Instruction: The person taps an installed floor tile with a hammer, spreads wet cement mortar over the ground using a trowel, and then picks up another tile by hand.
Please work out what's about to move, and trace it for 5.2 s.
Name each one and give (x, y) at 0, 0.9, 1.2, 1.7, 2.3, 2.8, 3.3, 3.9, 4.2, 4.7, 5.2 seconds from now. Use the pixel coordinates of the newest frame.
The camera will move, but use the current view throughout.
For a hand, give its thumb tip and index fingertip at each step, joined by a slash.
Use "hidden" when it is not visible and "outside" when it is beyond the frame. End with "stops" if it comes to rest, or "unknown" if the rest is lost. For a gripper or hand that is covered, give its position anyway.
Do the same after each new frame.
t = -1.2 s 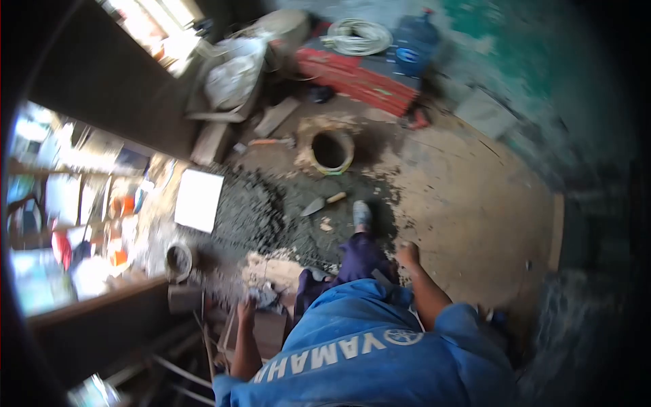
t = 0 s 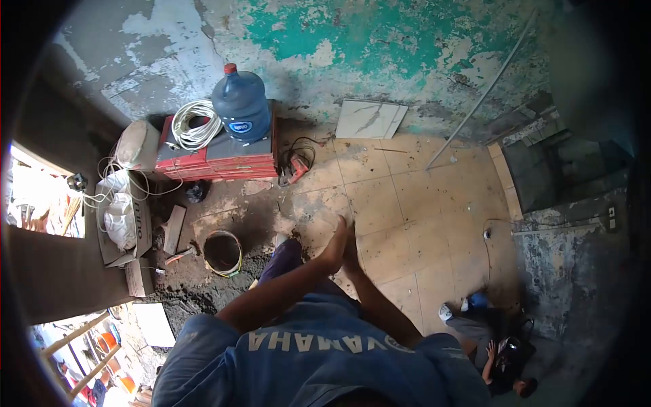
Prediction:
white marble-patterned tile with brown ribbed back: (370, 119) (370, 119) (370, 119) (364, 119) (364, 131) (372, 116) (354, 145) (370, 170) (372, 191) (337, 214) (322, 289)
left hand: (333, 222)/(349, 222) (295, 172)/(283, 169) (339, 177)/(328, 177) (367, 175)/(356, 175) (361, 187)/(350, 189) (353, 171)/(357, 177) (290, 146)/(307, 127) (281, 174)/(304, 147) (285, 201)/(304, 174) (330, 322)/(314, 300) (281, 367)/(298, 360)
right hand: (344, 235)/(360, 221) (393, 134)/(397, 123) (385, 115)/(384, 104) (384, 116)/(382, 105) (379, 124)/(380, 122) (394, 92)/(395, 93) (434, 92)/(421, 85) (455, 89)/(450, 91) (446, 98)/(444, 103) (371, 82)/(383, 136) (301, 220)/(318, 234)

